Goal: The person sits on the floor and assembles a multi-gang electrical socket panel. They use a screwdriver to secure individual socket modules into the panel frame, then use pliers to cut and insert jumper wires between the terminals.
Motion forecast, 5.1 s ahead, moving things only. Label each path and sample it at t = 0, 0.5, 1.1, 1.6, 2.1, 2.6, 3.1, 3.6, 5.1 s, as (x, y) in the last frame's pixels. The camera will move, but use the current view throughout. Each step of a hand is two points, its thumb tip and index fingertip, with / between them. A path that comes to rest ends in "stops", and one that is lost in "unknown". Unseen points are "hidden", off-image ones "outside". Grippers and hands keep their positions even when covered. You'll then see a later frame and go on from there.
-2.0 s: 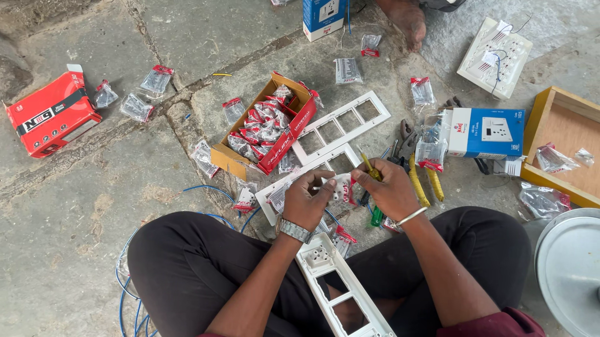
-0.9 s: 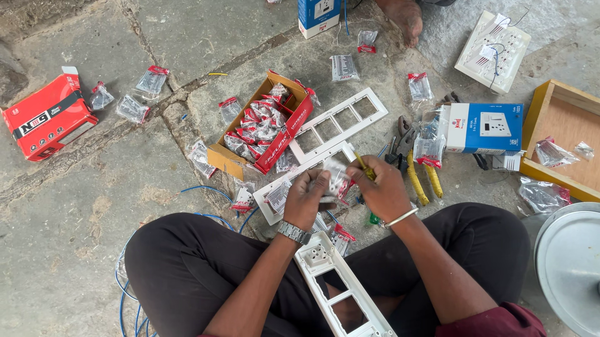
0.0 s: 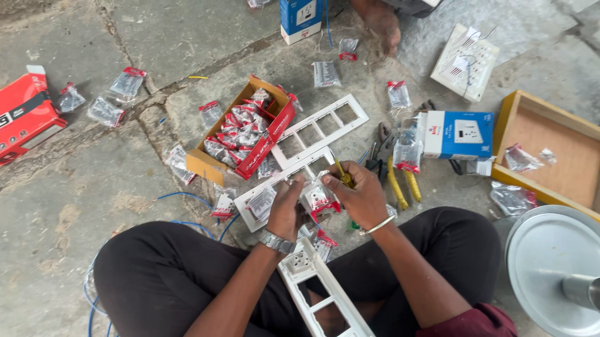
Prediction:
yellow-handled screwdriver: (343, 174) (345, 173) (344, 171) (337, 179) (336, 177) (344, 174) (349, 168) (358, 165) (343, 173)
white socket module: (318, 198) (309, 184) (305, 187) (306, 186) (303, 193) (308, 195) (313, 182) (313, 188) (307, 180)
clear and red plastic socket wrapper: (321, 200) (312, 184) (309, 188) (307, 189) (304, 195) (308, 195) (313, 182) (319, 187) (307, 180)
left hand: (300, 180)/(308, 181) (305, 179)/(306, 175) (304, 179)/(302, 174) (297, 176)/(301, 171) (293, 182)/(300, 178) (296, 181)/(313, 191) (318, 191)/(305, 166) (305, 183)/(310, 175) (292, 182)/(288, 182)
right hand: (325, 181)/(330, 177) (329, 176)/(331, 170) (330, 173)/(326, 174) (322, 185)/(320, 173) (325, 181)/(330, 171) (324, 182)/(326, 163) (336, 170)/(337, 168) (344, 170)/(343, 165) (330, 185)/(326, 176)

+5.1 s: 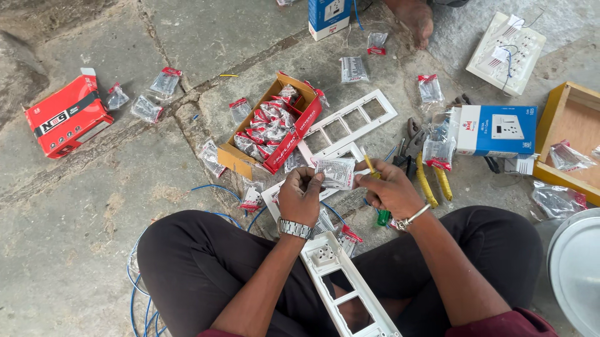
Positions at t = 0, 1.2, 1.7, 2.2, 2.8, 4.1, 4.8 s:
yellow-handled screwdriver: (371, 168) (381, 165) (411, 156) (420, 165) (502, 152) (375, 237) (370, 248)
white multi-gang socket panel: (347, 291) (347, 291) (347, 291) (361, 309) (351, 200) (361, 252) (365, 254)
white socket module: (335, 173) (347, 173) (380, 151) (401, 147) (522, 115) (362, 248) (362, 254)
clear and red plastic socket wrapper: (335, 173) (337, 170) (288, 158) (294, 163) stops
left hand: (320, 175)/(315, 175) (318, 172)/(312, 173) (311, 193)/(290, 164) (315, 309)/(342, 248) (341, 216)/(333, 211) (361, 222)/(355, 221) (359, 230)/(363, 230)
right hand: (358, 179)/(354, 170) (363, 175)/(362, 171) (398, 153)/(397, 146) (412, 147)/(412, 152) (533, 128)/(510, 128) (363, 247)/(365, 232) (360, 250)/(365, 238)

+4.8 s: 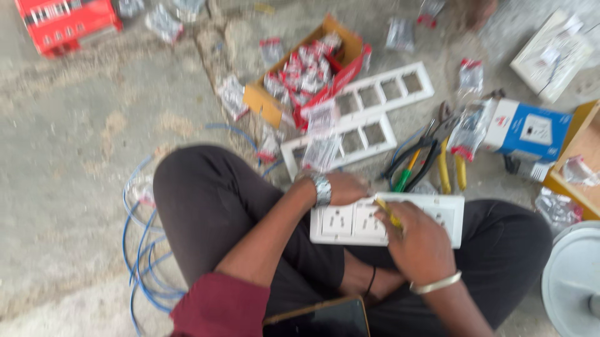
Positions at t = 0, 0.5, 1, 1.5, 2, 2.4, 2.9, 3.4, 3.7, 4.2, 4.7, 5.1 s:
yellow-handled screwdriver: (390, 215) (393, 215) (388, 217) (396, 216) (436, 232) (425, 233) (420, 230) (419, 230) (414, 229) (407, 228) (458, 196) (412, 198)
white multi-gang socket panel: (386, 220) (391, 223) (395, 225) (393, 222) (394, 220) (391, 219) (394, 219) (399, 221) (407, 217) (411, 210) (404, 218) (426, 215)
white socket module: (370, 222) (370, 229) (371, 231) (369, 229) (374, 229) (374, 229) (376, 231) (378, 232) (382, 231) (378, 230) (374, 229) (382, 229)
left hand: (365, 200)/(367, 201) (376, 233)/(358, 204) (373, 234)/(351, 214) (373, 236)/(362, 209) (377, 238)/(367, 208) (379, 239)/(369, 212) (379, 240)/(370, 213) (377, 247)/(372, 214) (377, 246)/(373, 215) (378, 242)/(375, 211) (375, 242)/(374, 210) (367, 241)/(378, 203)
right hand: (380, 216)/(385, 205) (383, 216)/(388, 213) (384, 219)/(386, 217) (387, 224)/(388, 211) (425, 239)/(423, 223) (415, 242)/(414, 232) (410, 235)/(416, 229) (419, 238)/(419, 232) (401, 233)/(401, 223) (398, 233)/(397, 226) (460, 210)/(455, 202) (390, 216)/(415, 205)

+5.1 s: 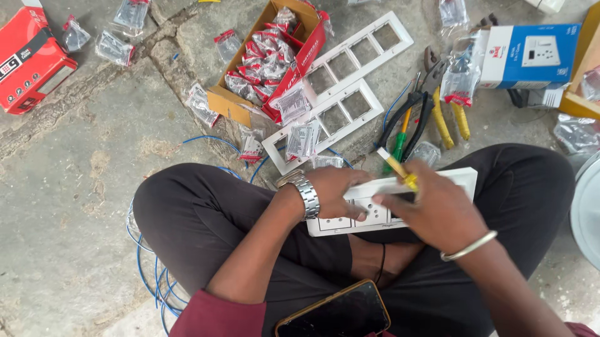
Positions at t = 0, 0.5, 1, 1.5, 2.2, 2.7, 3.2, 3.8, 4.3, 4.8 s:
yellow-handled screwdriver: (401, 171) (390, 178) (389, 176) (406, 88) (410, 98) (394, 117) (340, 180) (380, 119) (391, 116) (385, 121)
white multi-gang socket panel: (392, 202) (392, 200) (390, 196) (348, 151) (351, 144) (336, 146) (311, 130) stops
white socket module: (372, 212) (370, 210) (365, 203) (335, 161) (331, 157) (325, 155) (314, 155) hidden hidden hidden
narrow white switch module: hidden hidden hidden (353, 192) (353, 192) (353, 192) (354, 167) (355, 129) (348, 133) (345, 132)
clear and red plastic switch wrapper: hidden hidden hidden (354, 189) (354, 189) (354, 189) (345, 173) (359, 127) (350, 128) (349, 130)
left hand: (364, 224)/(371, 181) (363, 218)/(364, 183) (358, 221)/(360, 183) (327, 163)/(323, 139) (331, 191)/(319, 134) (322, 179)/(316, 133) (306, 122)/(297, 113) (352, 133)/(346, 121) (338, 124)/(339, 120) (340, 128)/(338, 122)
right hand: (380, 195)/(407, 177) (372, 200)/(393, 173) (373, 199)/(386, 171) (396, 99)/(391, 94) (403, 108)/(409, 105) (386, 133)/(396, 131) (355, 184)/(358, 175) (346, 142)/(359, 117) (361, 123)/(358, 119) (360, 129)/(359, 129)

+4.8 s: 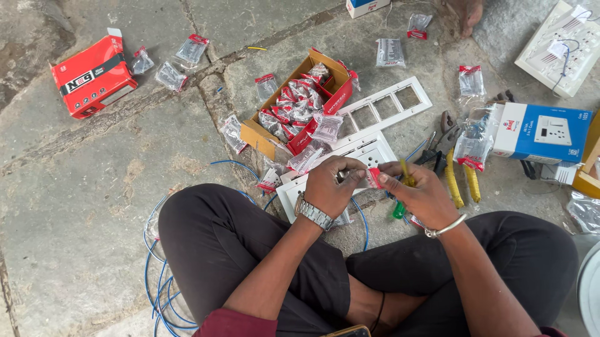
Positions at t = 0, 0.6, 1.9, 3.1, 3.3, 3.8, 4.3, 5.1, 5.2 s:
yellow-handled screwdriver: (407, 174) (396, 177) (414, 163) (439, 183) (444, 192) (434, 168) (419, 172) (437, 167) (432, 168)
narrow white switch module: (367, 179) (366, 191) (377, 173) (385, 185) (388, 186) (384, 178) (379, 171) (396, 170) (395, 169)
clear and red plastic switch wrapper: (370, 178) (369, 191) (383, 173) (391, 187) (392, 190) (385, 180) (377, 174) (394, 174) (393, 173)
left hand: (362, 175)/(361, 169) (364, 178)/(362, 177) (363, 164)/(359, 158) (360, 159)/(380, 171) (362, 161)/(380, 166) (370, 171)/(373, 160) (359, 156)/(356, 172) (377, 186)/(380, 170) (376, 181)/(377, 167)
right hand: (381, 179)/(380, 177) (377, 184)/(378, 178) (397, 162)/(397, 161) (406, 176)/(409, 164) (406, 180)/(410, 173) (407, 163)/(415, 151) (397, 168)/(408, 171) (417, 161)/(428, 175) (410, 162)/(426, 174)

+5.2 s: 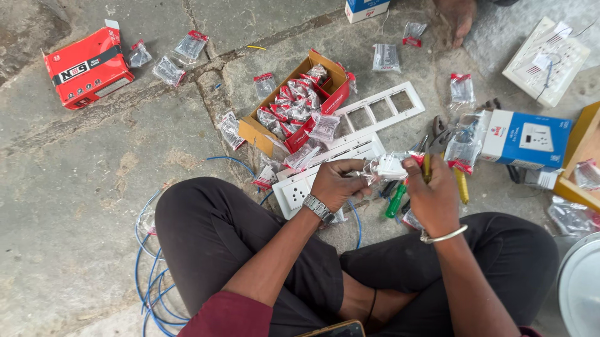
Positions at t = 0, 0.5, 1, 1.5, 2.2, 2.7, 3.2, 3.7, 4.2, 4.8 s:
yellow-handled screwdriver: (427, 166) (438, 162) (436, 170) (424, 174) (399, 183) (405, 176) (392, 187) (390, 190) (387, 192) (377, 194)
white multi-gang socket panel: (328, 178) (328, 178) (328, 178) (328, 178) (328, 178) (330, 177) (347, 199) (347, 205) (348, 207) (348, 210)
narrow white switch module: (391, 167) (388, 168) (344, 169) (384, 169) (377, 197) (380, 184) (373, 199) (366, 207) (366, 210) (364, 215)
clear and red plastic switch wrapper: (393, 166) (390, 166) (380, 209) (372, 216) (372, 216) (372, 216) (372, 216) (372, 216) hidden hidden
left hand: (372, 178)/(373, 166) (374, 175)/(376, 169) (349, 155)/(352, 158) (362, 168)/(365, 166) (366, 183)/(367, 184) (339, 208)/(324, 156) (344, 228)/(358, 175) (338, 233)/(358, 180) (335, 237)/(357, 184) (334, 235)/(357, 186)
right hand: (405, 160)/(421, 172) (419, 161)/(416, 164) (415, 178)/(425, 163) (392, 177)/(392, 160) (373, 187)/(376, 178) (384, 181)/(381, 169) (372, 199)/(376, 186) (368, 201)/(371, 192) (368, 203)/(371, 195) (362, 203)/(373, 198)

